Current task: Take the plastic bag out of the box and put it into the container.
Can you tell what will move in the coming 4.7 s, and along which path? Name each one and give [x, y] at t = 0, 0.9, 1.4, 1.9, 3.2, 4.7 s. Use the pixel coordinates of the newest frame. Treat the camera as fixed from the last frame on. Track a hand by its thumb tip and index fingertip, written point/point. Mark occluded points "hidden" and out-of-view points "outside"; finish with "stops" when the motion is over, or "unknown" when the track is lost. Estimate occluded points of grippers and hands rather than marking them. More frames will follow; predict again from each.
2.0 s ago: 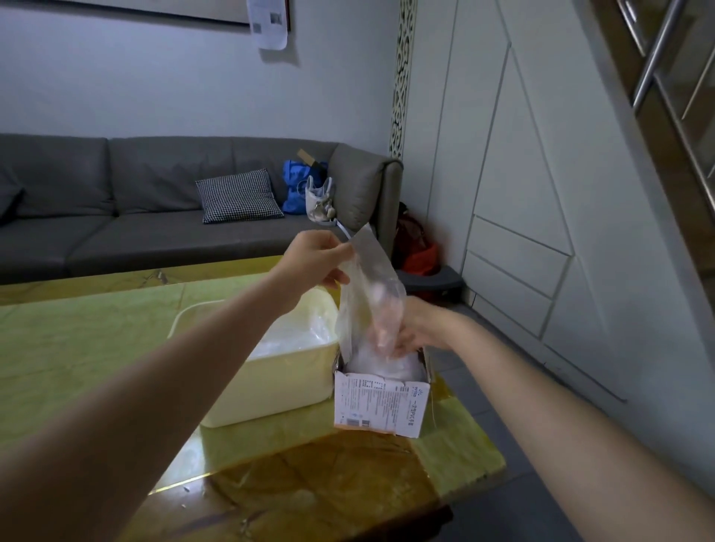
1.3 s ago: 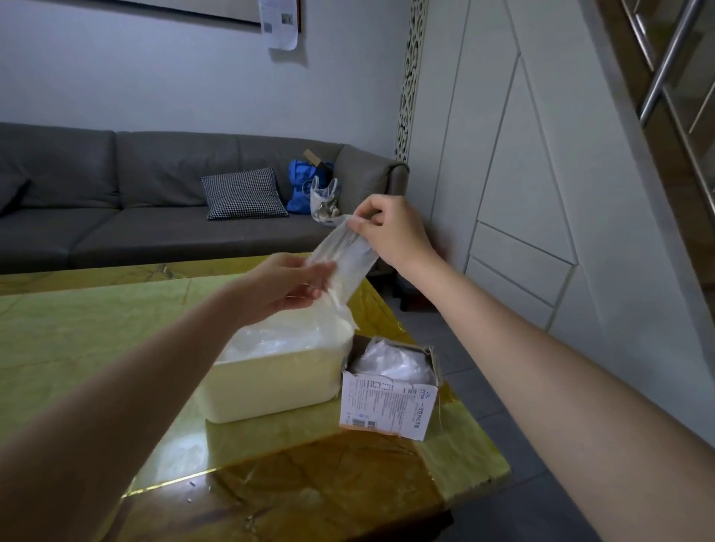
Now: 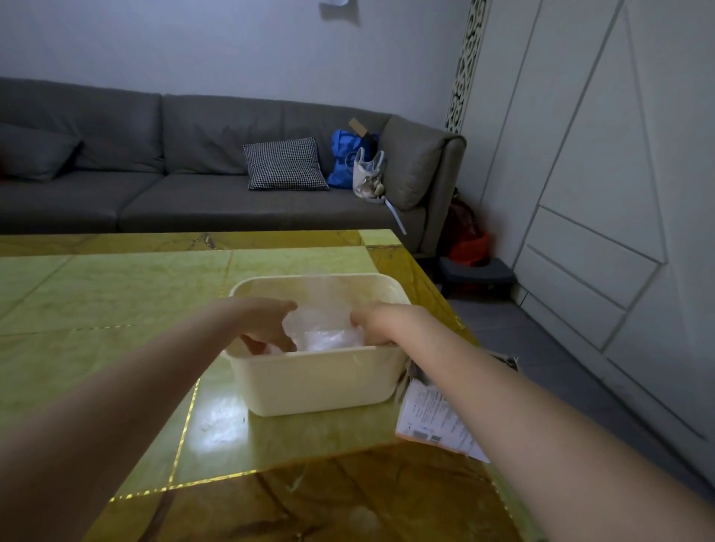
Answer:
clear plastic bag: hidden [465, 366] [464, 355] [457, 301] [336, 315] hidden
left hand: [294, 349]/[296, 299] [450, 359]/[455, 337] [437, 320]/[420, 344] [417, 259]/[434, 272] [309, 323]/[312, 268] [451, 338]/[422, 340]
right hand: [370, 336]/[356, 323] [463, 344]/[476, 359] [447, 304]/[444, 343] [496, 232]/[467, 295] [387, 269]/[386, 281] [444, 363]/[452, 352]

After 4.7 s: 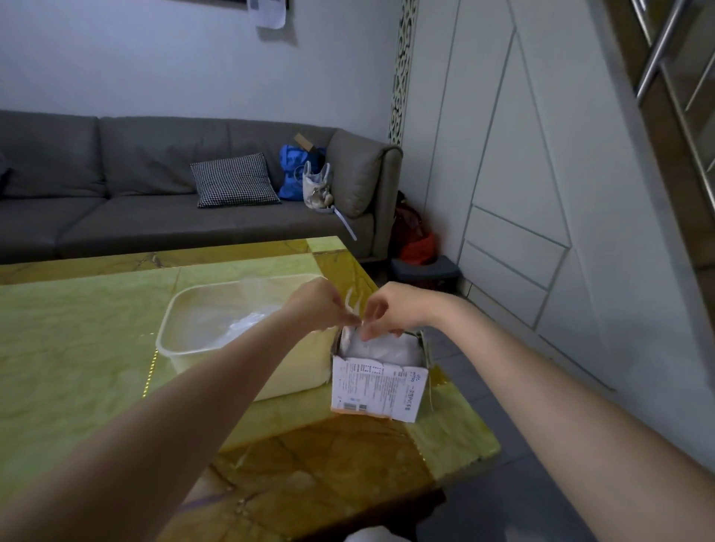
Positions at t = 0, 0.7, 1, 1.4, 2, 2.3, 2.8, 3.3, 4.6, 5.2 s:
clear plastic bag: [366, 335] [348, 268] [330, 252] [322, 272] [257, 301] [283, 319] [265, 321] hidden hidden hidden
clear plastic bag: hidden hidden hidden hidden hidden hidden hidden [370, 336] [361, 290] [315, 231]
left hand: [363, 319]/[340, 323] [325, 199]/[324, 209] [280, 213]/[280, 221] [339, 242]/[335, 228] [204, 260]/[198, 246] [255, 345]/[274, 316] [231, 300]/[244, 287] [362, 346]/[362, 322] [333, 233]/[335, 237] [270, 216]/[269, 212]
right hand: [355, 339]/[364, 330] [381, 334]/[383, 322] [363, 247]/[359, 249] [326, 238]/[318, 239] [305, 266]/[311, 279] [291, 280]/[297, 259] [292, 303]/[296, 296] [367, 324]/[362, 314] [374, 324]/[373, 338] [331, 258]/[339, 269]

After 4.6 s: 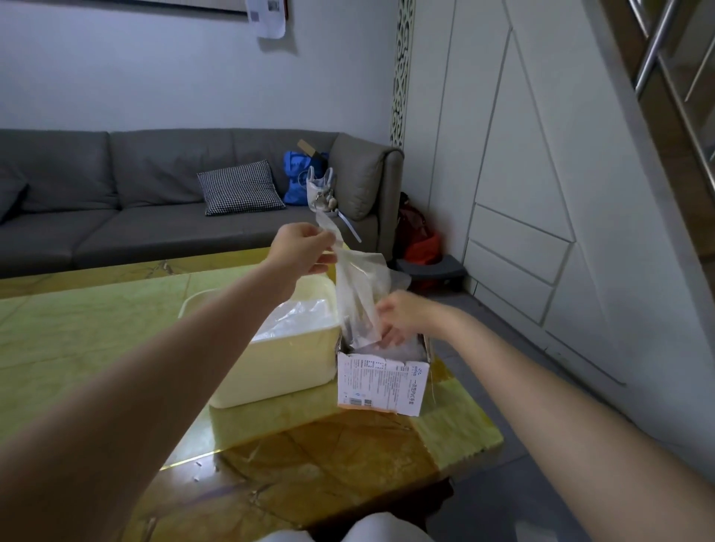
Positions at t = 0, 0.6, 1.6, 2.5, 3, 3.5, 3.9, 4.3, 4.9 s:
clear plastic bag: [361, 288] [315, 234] [277, 289] [263, 324] [271, 323] hidden hidden hidden hidden
clear plastic bag: hidden hidden hidden hidden hidden [378, 336] [360, 316] [352, 276] [315, 254]
left hand: [333, 235]/[336, 239] [273, 221]/[272, 218] [217, 276]/[219, 267] [241, 329]/[240, 321] [262, 280]/[271, 280] [363, 328]/[362, 317] [349, 296]/[344, 301] [324, 221]/[328, 226] [276, 207]/[280, 209]
right hand: [376, 321]/[375, 335] [332, 259]/[341, 270] [320, 250]/[310, 247] [306, 332]/[291, 314] [321, 289]/[319, 291] [367, 317]/[371, 320] [360, 308]/[360, 331] [364, 284]/[369, 318] [314, 280]/[328, 294]

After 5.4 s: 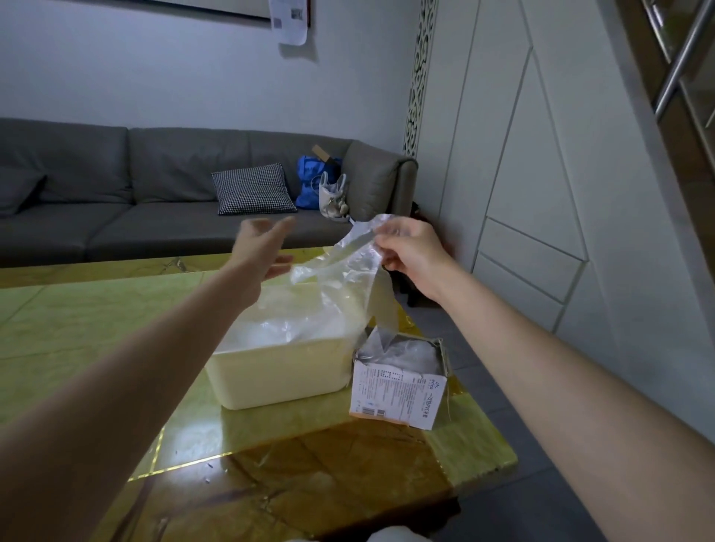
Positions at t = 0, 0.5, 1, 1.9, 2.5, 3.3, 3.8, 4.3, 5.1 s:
clear plastic bag: [349, 268] [341, 288] [285, 289] [287, 320] [289, 327] [299, 325] hidden hidden hidden
clear plastic bag: hidden hidden hidden hidden hidden hidden [388, 339] [384, 329] [375, 298]
left hand: [295, 220]/[276, 224] [347, 265]/[347, 277] [220, 278]/[211, 270] [254, 354]/[274, 329] [293, 312]/[305, 284] [281, 340]/[279, 317] [378, 348]/[377, 335] [375, 292]/[366, 298] [343, 260]/[340, 260]
right hand: [377, 240]/[373, 233] [344, 241]/[327, 219] [340, 271]/[330, 247] [317, 340]/[305, 318] [322, 323]/[324, 335] [334, 305]/[323, 309] [377, 307]/[387, 330] [388, 345]/[400, 347] [379, 332]/[387, 300]

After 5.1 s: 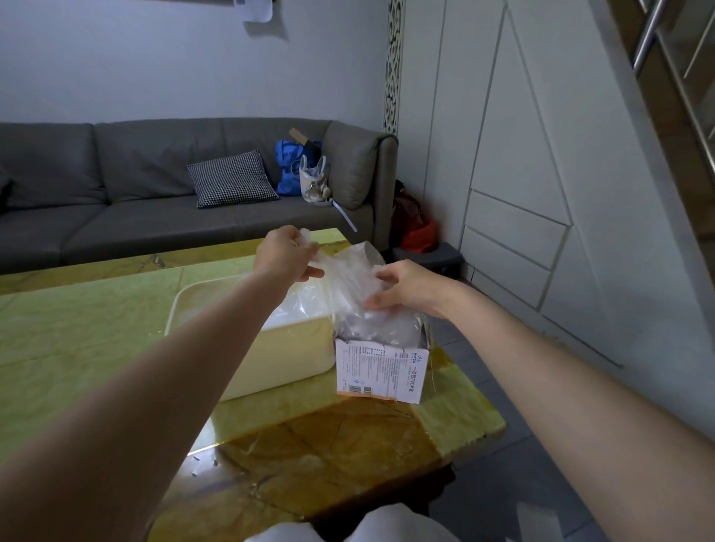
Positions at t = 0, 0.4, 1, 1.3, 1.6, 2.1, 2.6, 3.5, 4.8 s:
clear plastic bag: [350, 276] [339, 254] [325, 262] [318, 242] [290, 272] [258, 280] [276, 303] [278, 310] hidden
left hand: [315, 239]/[312, 240] [282, 212]/[280, 211] [271, 223]/[265, 223] [280, 230]/[263, 229] [275, 227]/[257, 207] [205, 263]/[200, 278] [229, 338]/[254, 293] [279, 283]/[291, 274] [300, 224]/[303, 231]
right hand: [357, 310]/[365, 277] [383, 327]/[385, 333] [341, 265]/[346, 269] [365, 190]/[355, 201] [276, 201]/[278, 205] [311, 215]/[315, 224] [290, 253]/[295, 239] [307, 287]/[314, 274] [367, 276]/[375, 266]

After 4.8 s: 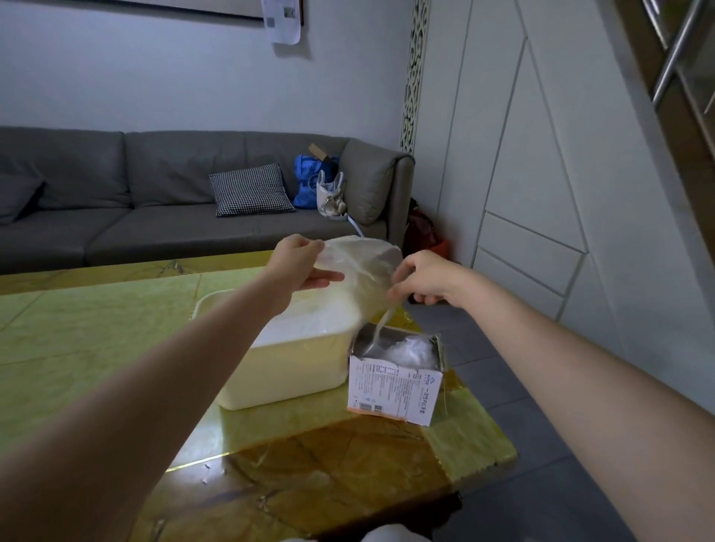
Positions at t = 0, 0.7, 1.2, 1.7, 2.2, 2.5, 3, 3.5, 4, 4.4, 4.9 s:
clear plastic bag: [361, 272] [332, 282] [269, 288] [285, 316] [277, 320] [281, 326] hidden hidden hidden hidden hidden
clear plastic bag: hidden hidden hidden hidden hidden hidden [395, 343] [377, 309] [354, 290] [333, 266] [315, 256]
left hand: [322, 242]/[324, 248] [334, 263]/[338, 252] [206, 271]/[202, 280] [253, 350]/[264, 318] [256, 345]/[267, 313] [301, 292]/[305, 286] [387, 334]/[371, 320] [361, 321]/[362, 326] [334, 271]/[337, 273] [288, 230]/[265, 221] [289, 271]/[286, 281]
right hand: [384, 296]/[392, 286] [303, 225]/[305, 224] [334, 237]/[336, 245] [313, 274]/[315, 259] [315, 336]/[312, 320] [331, 287]/[337, 285] [374, 323]/[379, 323] [387, 268]/[387, 274] [365, 296]/[374, 333] [373, 246]/[370, 250] [343, 196]/[330, 202]

